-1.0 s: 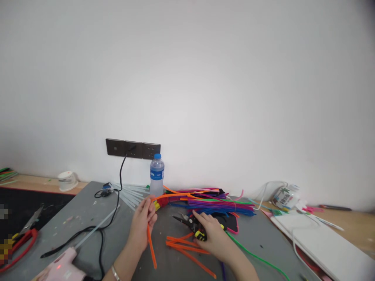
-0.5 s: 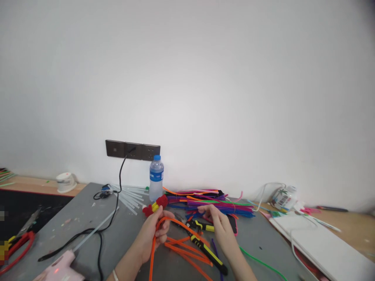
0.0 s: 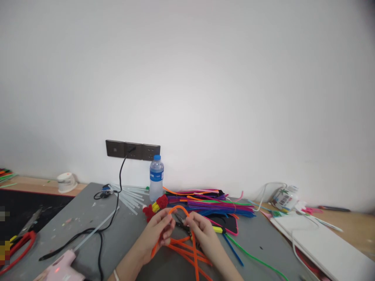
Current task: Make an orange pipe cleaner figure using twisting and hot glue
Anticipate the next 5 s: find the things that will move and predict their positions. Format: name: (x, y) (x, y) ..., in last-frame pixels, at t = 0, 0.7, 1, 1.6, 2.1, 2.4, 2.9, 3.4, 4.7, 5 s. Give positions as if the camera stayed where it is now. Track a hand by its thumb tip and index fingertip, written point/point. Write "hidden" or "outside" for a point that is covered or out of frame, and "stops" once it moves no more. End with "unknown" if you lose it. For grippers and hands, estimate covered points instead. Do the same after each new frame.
long orange pipe cleaner: (178, 208) (183, 204) (183, 205) (183, 206) (184, 210) (189, 222) (201, 219) (202, 219) (207, 221) (203, 219)
left hand: (174, 214)/(176, 212) (181, 224)/(183, 239) (183, 226)/(188, 237) (184, 229)/(189, 238) (189, 240)/(184, 249) (198, 258)/(184, 272) (188, 236)/(191, 251) (191, 250)/(193, 259) (186, 232)/(182, 236) (189, 236)/(185, 245)
right hand: (187, 217)/(187, 228) (187, 215)/(189, 225) (186, 216)/(189, 226) (185, 219)/(187, 226) (185, 219)/(185, 225) (180, 249)/(173, 238) (191, 218)/(191, 230) (189, 217)/(186, 220) (187, 222)/(197, 225) (187, 222)/(191, 225)

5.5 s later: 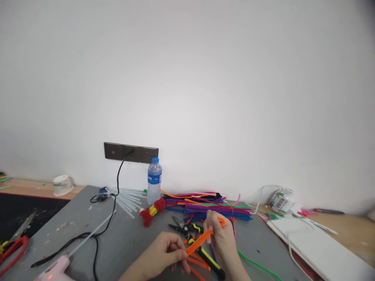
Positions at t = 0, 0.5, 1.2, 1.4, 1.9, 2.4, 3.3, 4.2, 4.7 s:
black and yellow cutting pliers: (198, 240) (198, 240) (198, 240) (197, 237) (197, 230) (235, 215) (210, 231) (206, 226) (198, 225)
long orange pipe cleaner: (204, 237) (205, 244) (183, 209) (190, 218) (192, 224) (190, 222) (176, 202) (179, 207) (179, 204)
left hand: (189, 253)/(183, 257) (191, 266)/(184, 268) (174, 225)/(169, 231) (179, 233)/(173, 239) (183, 242)/(176, 246) (182, 240)/(176, 246) (167, 218)/(164, 226) (166, 222)/(166, 229) (164, 217)/(165, 225)
right hand: (212, 215)/(210, 231) (212, 217)/(215, 235) (202, 218)/(205, 216) (194, 250)/(188, 225) (197, 239)/(189, 216) (241, 205)/(235, 207) (216, 227)/(195, 222) (205, 219)/(193, 215) (190, 228)/(191, 226)

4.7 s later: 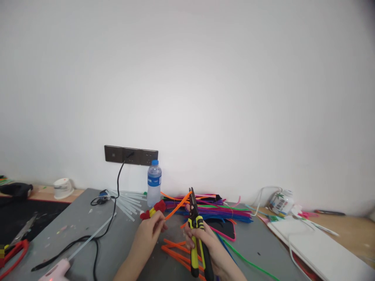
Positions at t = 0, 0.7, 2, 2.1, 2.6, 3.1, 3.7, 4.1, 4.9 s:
black and yellow cutting pliers: (197, 227) (218, 219) (235, 219) (227, 221) (239, 228) (242, 228) (244, 233) stops
bunch of short orange pipe cleaners: (181, 253) (181, 253) (188, 261) (187, 256) (187, 259) (187, 261) (179, 258) stops
short orange pipe cleaner piece: hidden hidden hidden hidden hidden hidden (180, 217) (181, 230) (181, 226)
left hand: (164, 220)/(165, 228) (163, 217)/(164, 225) (174, 257)/(181, 257) (175, 254)/(181, 256) (177, 262)/(184, 256) (172, 254)/(180, 254) (172, 224)/(171, 230) (180, 231)/(178, 240) (180, 229)/(178, 238)
right hand: (190, 231)/(191, 228) (214, 215)/(212, 209) (231, 222)/(231, 201) (228, 226)/(222, 201) (239, 235)/(231, 214) (238, 229)/(236, 216) (200, 217)/(196, 211) (183, 221)/(179, 233) (185, 222)/(183, 225)

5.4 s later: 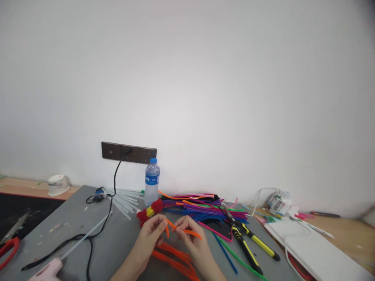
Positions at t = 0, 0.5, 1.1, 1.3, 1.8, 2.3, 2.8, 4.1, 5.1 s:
left hand: (169, 220)/(167, 226) (169, 221)/(165, 226) (172, 227)/(169, 228) (173, 227)/(169, 230) (173, 227)/(166, 232) (172, 233)/(173, 230) (172, 227)/(170, 229) (177, 237)/(178, 242) (178, 237)/(177, 245)
right hand: (176, 229)/(178, 238) (172, 232)/(174, 241) (171, 234)/(176, 244) (172, 235)/(176, 242) (173, 234)/(177, 241) (174, 235)/(177, 242) (174, 233)/(178, 239) (180, 226)/(183, 233) (182, 225)/(186, 228)

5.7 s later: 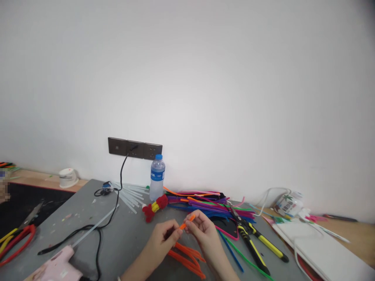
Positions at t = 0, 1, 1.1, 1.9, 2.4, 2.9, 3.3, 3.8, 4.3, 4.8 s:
short orange pipe cleaner piece: (186, 224) (183, 224) (183, 223) (178, 229) (177, 228) (176, 232) (177, 230) (180, 244) (181, 238) (178, 225)
left hand: (182, 228)/(179, 241) (179, 229)/(178, 241) (179, 228)/(179, 236) (177, 227)/(177, 231) (176, 225)/(175, 222) (174, 231)/(177, 230) (177, 229)/(178, 234) (181, 249)/(183, 256) (182, 240)/(181, 243) (182, 228)/(179, 230)
right hand: (187, 222)/(190, 223) (186, 220)/(191, 224) (187, 221)/(192, 226) (180, 235)/(186, 237) (184, 231)/(184, 233) (185, 237)/(183, 239) (186, 234)/(187, 236) (184, 245)/(184, 246) (184, 237)/(185, 239) (179, 230)/(182, 234)

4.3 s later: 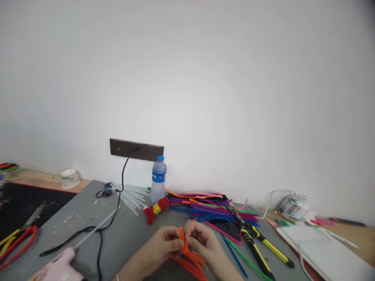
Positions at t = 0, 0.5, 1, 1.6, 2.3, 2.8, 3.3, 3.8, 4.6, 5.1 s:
short orange pipe cleaner piece: (183, 241) (180, 227) (178, 226) (180, 231) (181, 241) (180, 248) (182, 265) (179, 233) (180, 240) (181, 256)
left hand: (185, 243)/(183, 246) (185, 230)/(181, 232) (184, 230)/(182, 234) (184, 233)/(181, 234) (186, 246)/(183, 243) (183, 252)/(182, 255) outside/(189, 256) (186, 238)/(185, 242) (183, 243)/(177, 229) (184, 260)/(183, 250)
right hand: (187, 240)/(187, 242) (181, 232)/(184, 237) (185, 229)/(186, 235) (188, 227)/(188, 234) (189, 236)/(188, 242) (187, 243)/(185, 246) (183, 264)/(183, 267) (184, 233)/(185, 238) (185, 235)/(186, 242) (182, 251)/(183, 254)

